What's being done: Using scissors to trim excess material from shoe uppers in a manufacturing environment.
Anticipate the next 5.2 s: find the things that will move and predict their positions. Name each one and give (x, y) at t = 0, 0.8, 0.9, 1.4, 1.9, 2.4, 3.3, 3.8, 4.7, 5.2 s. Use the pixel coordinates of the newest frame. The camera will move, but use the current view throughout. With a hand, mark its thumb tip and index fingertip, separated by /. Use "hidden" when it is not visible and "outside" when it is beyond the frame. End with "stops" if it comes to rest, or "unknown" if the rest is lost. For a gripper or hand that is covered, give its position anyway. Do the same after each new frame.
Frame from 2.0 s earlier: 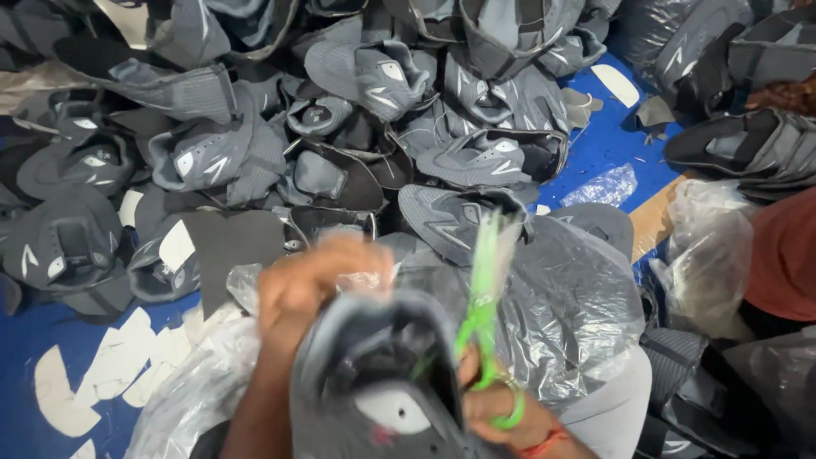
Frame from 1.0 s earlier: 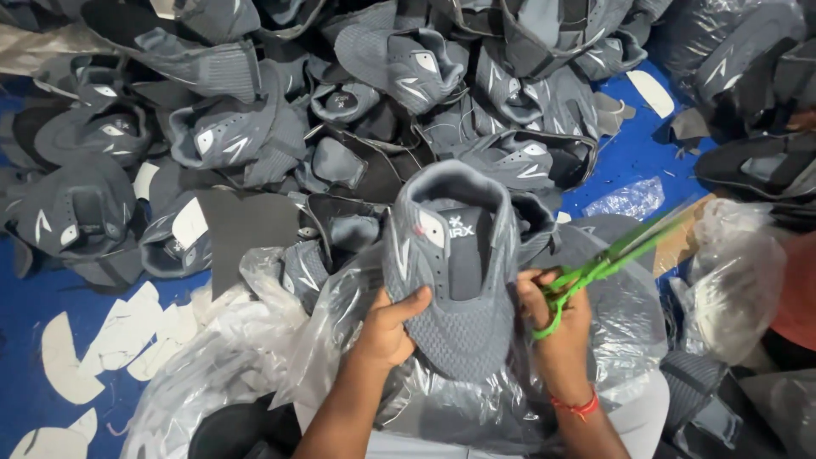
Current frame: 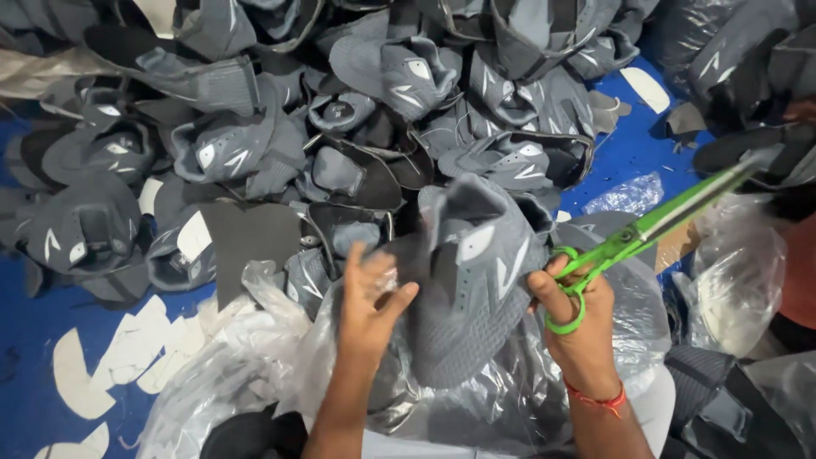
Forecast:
green-handled scissors: (627, 240) (640, 259) (621, 248) (471, 335) (470, 305) (469, 327) (626, 278) (528, 331) (488, 331) (497, 335)
grey shoe upper with red mark: (469, 278) (437, 288) (422, 287) (385, 270) (388, 277) (390, 279) (522, 279) (397, 240) (400, 233) (408, 231)
left hand: (410, 289)/(364, 246) (455, 296)/(439, 267) (435, 283)/(425, 258) (386, 256)/(378, 238) (407, 277)/(391, 259) (391, 276)/(378, 260) (412, 291)/(419, 269) (370, 268)/(379, 249) (371, 271)/(382, 246) (398, 252)/(400, 233)
right hand: (536, 276)/(550, 274) (550, 277)/(569, 280) (542, 272)/(555, 276) (456, 411)/(487, 368) (444, 360)/(488, 339) (456, 397)/(471, 372) (551, 315)/(563, 290) (499, 367)/(522, 350) (475, 379)/(512, 363) (481, 377)/(528, 363)

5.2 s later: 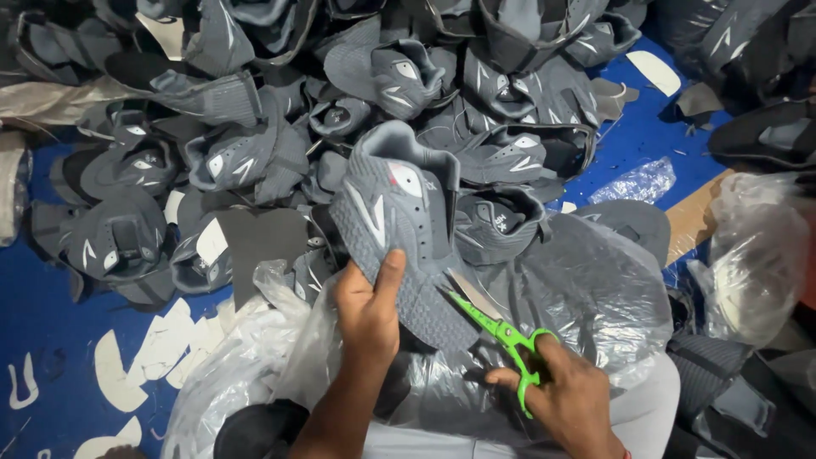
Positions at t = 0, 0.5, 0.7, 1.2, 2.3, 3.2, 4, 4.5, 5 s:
green-handled scissors: (505, 334) (509, 325) (512, 330) (534, 336) (638, 264) (630, 260) stops
grey shoe upper with red mark: (403, 236) (421, 227) (426, 229) (446, 237) (544, 252) (551, 264) (540, 265) stops
left hand: (394, 257)/(396, 238) (428, 257)/(426, 252) (435, 259)/(431, 252) (424, 263)/(422, 231) (563, 356)/(552, 326) (549, 207)/(538, 206) (478, 202)/(487, 205) (285, 191)/(268, 194) (514, 230)/(496, 206)
right hand: (490, 376)/(539, 361) (491, 368)/(540, 354) (497, 377)/(540, 359) (513, 376)/(537, 370) (577, 272)/(587, 273) (570, 277)/(568, 261) stops

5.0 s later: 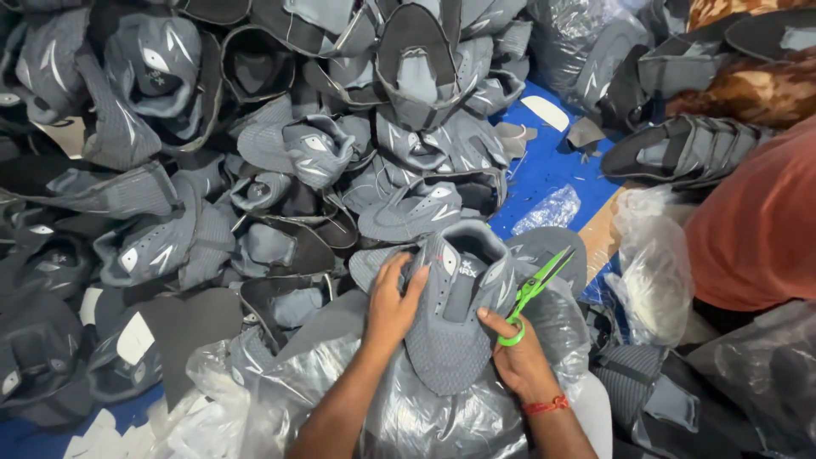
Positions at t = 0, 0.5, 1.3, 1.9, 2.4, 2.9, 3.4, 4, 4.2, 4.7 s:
green-handled scissors: (528, 289) (529, 288) (531, 282) (536, 297) (608, 314) (614, 330) (565, 370) (547, 362) (545, 359) (536, 352)
grey shoe upper with red mark: (456, 306) (461, 304) (472, 262) (428, 298) (485, 287) (485, 262) (485, 242) (479, 242) (482, 243) (478, 251)
left hand: (423, 276)/(404, 255) (466, 308)/(412, 255) (456, 253)/(419, 223) (378, 274)/(405, 257) (392, 278)/(431, 280) (462, 291)/(466, 274) (467, 289)/(464, 272) (473, 295)/(472, 283) (475, 300)/(477, 289) (479, 307)/(481, 300)
right hand: (482, 314)/(478, 298) (483, 314)/(480, 300) (513, 312)/(490, 300) (490, 334)/(489, 326) (525, 317)/(544, 319) (558, 342)/(569, 335) (545, 406)/(593, 416) (526, 399)/(571, 407) (523, 396)/(566, 408) (516, 390)/(554, 392)

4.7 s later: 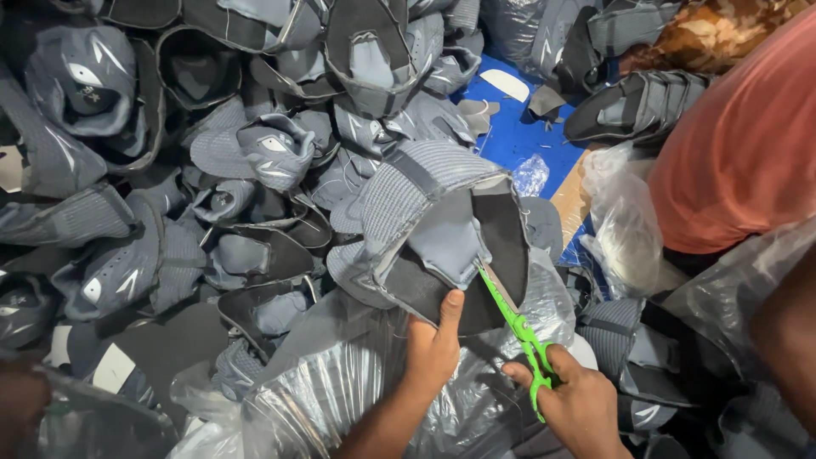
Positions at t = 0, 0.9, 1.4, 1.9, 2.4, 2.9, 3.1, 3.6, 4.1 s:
green-handled scissors: (522, 328) (521, 324) (636, 298) (651, 269) (633, 275) (526, 290) (525, 283) (588, 286) (557, 297)
grey shoe upper with red mark: (446, 238) (445, 241) (444, 226) (495, 280) (448, 260) (399, 251) (409, 259) (471, 275) (487, 339)
left hand: (455, 295)/(457, 286) (460, 301)/(464, 297) (424, 274)/(428, 264) (454, 307)/(463, 284) (422, 291)/(434, 293) (394, 289)/(406, 275) (407, 298)/(417, 283) (432, 309)/(450, 299) (414, 280)/(419, 241)
right hand: (507, 369)/(545, 364) (514, 362)/(550, 373) (579, 334)/(596, 324) (567, 286)/(585, 281) (570, 288)/(591, 285) (498, 340)/(552, 326) (503, 325)/(548, 322) (536, 330)/(548, 321) (518, 357)/(501, 338)

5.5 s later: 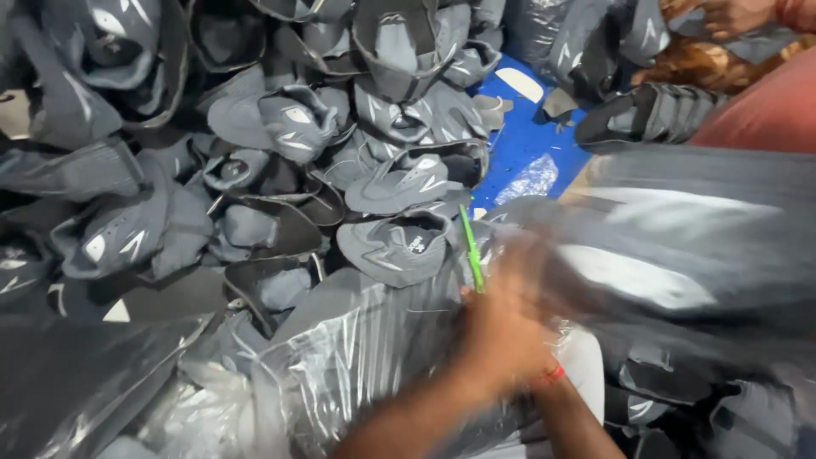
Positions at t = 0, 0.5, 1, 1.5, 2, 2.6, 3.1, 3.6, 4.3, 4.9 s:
green-handled scissors: (474, 261) (519, 268) (507, 296) (371, 357) (374, 338) (338, 356) (364, 325) (483, 205) (525, 260) (474, 271)
grey shoe upper: (395, 247) (395, 247) (287, 288) (245, 332) (242, 417) (239, 424) (277, 440) (433, 374) (393, 246) (371, 289)
grey shoe upper: (400, 186) (400, 186) (374, 239) (322, 239) (269, 268) (267, 277) (279, 233) stops
left hand: (554, 319)/(531, 246) (441, 276)/(414, 219) (239, 284)/(254, 302) (210, 325)/(233, 320) outside outside outside outside/(387, 448) (334, 293)/(344, 261) (360, 312)/(359, 287)
right hand: (463, 294)/(471, 314) (496, 300)/(489, 311) (483, 333)/(475, 342) (431, 346)/(391, 430) (409, 360)/(400, 399) (354, 407)/(388, 394) (390, 365)/(402, 376) (450, 273)/(450, 253) (459, 304)/(475, 289) (442, 322)/(448, 310)

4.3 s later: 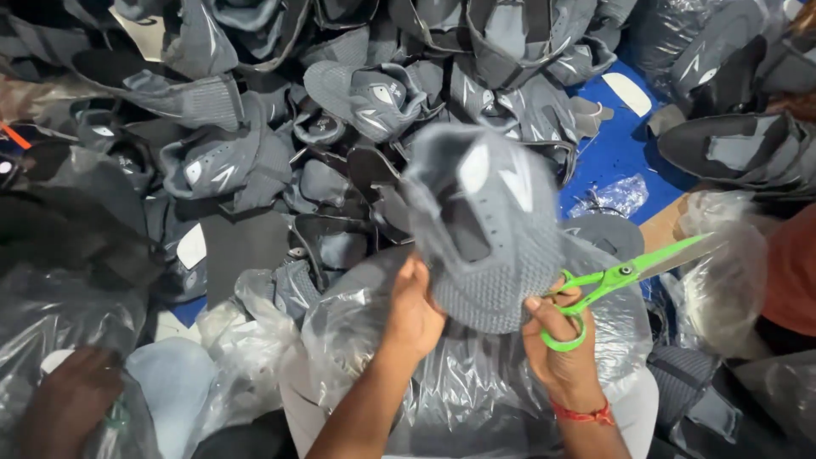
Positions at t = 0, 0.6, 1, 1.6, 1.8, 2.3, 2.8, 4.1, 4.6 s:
green-handled scissors: (620, 274) (553, 274) (557, 276) (513, 321) (477, 326) (480, 312) (480, 312) (475, 325) (474, 326)
grey shoe upper: (485, 229) (449, 267) (453, 276) (384, 237) (376, 240) (386, 248) stops
left hand: (415, 262)/(427, 234) (431, 287)/(433, 263) (435, 292)/(436, 275) (386, 269)/(375, 242) (377, 278)/(363, 248) (383, 283)/(372, 248) (381, 281)/(373, 249) (384, 270)/(373, 240) (385, 269)/(370, 240)
right hand: (535, 302)/(555, 292) (507, 317)/(515, 307) (509, 313)/(520, 305) (493, 351)/(506, 343) (465, 369)/(503, 355) (468, 355)/(510, 353) (469, 353)/(508, 358) (467, 364)/(511, 357) (463, 363)/(507, 354)

